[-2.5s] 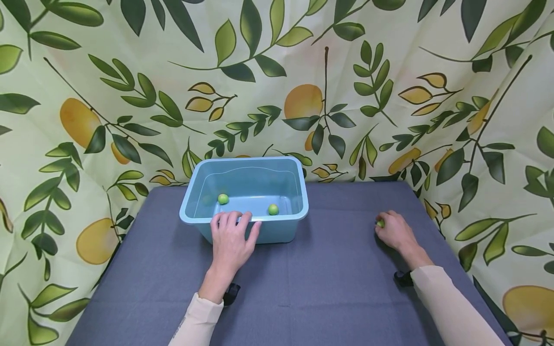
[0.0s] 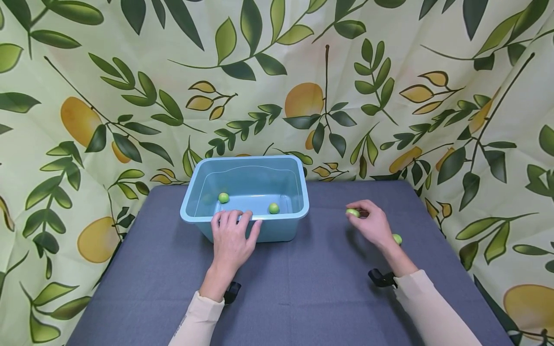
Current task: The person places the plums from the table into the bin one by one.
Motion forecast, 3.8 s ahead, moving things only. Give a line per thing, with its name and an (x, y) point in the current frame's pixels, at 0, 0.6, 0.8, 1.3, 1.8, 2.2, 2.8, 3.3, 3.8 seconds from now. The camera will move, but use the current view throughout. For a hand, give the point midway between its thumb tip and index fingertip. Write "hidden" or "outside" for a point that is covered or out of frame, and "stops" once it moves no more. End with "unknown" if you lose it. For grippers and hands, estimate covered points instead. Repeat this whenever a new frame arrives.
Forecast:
small green plum: (352, 212) (342, 205) (339, 202) (329, 196) (318, 193) (310, 194) (300, 195) hidden hidden
right hand: (351, 212) (340, 202) (337, 200) (327, 194) (317, 192) (308, 192) (298, 195) (302, 195) (314, 201)

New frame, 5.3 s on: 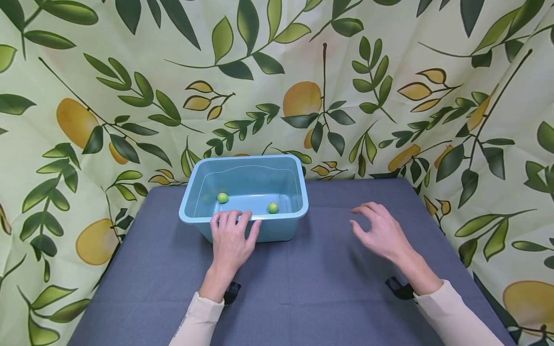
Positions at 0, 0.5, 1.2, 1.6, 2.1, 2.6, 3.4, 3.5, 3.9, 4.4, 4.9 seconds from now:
small green plum: (394, 237) (394, 237) (394, 237) (394, 237) (395, 236) (393, 237) (388, 236) (387, 235) (381, 234) (372, 230) (357, 222)
right hand: (356, 220) (370, 222) (388, 225) (393, 229) (394, 234) (392, 238) (388, 238) (386, 238) (379, 235) (373, 229) (357, 221)

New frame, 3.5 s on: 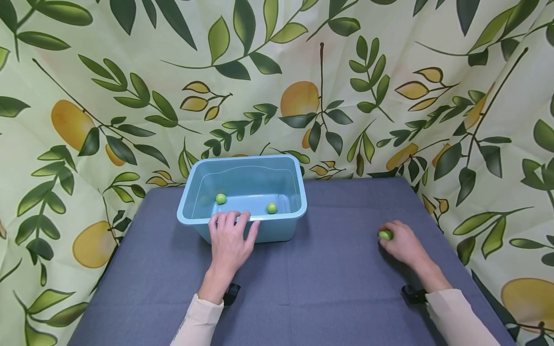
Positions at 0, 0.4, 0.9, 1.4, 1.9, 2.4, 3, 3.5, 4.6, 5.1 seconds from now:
small green plum: (385, 235) (379, 233) (370, 230) (355, 221) (344, 214) (338, 207) (326, 198) (315, 193) hidden hidden
right hand: (385, 237) (378, 234) (371, 229) (355, 220) (344, 213) (336, 205) (325, 197) (314, 191) (297, 192) (305, 195)

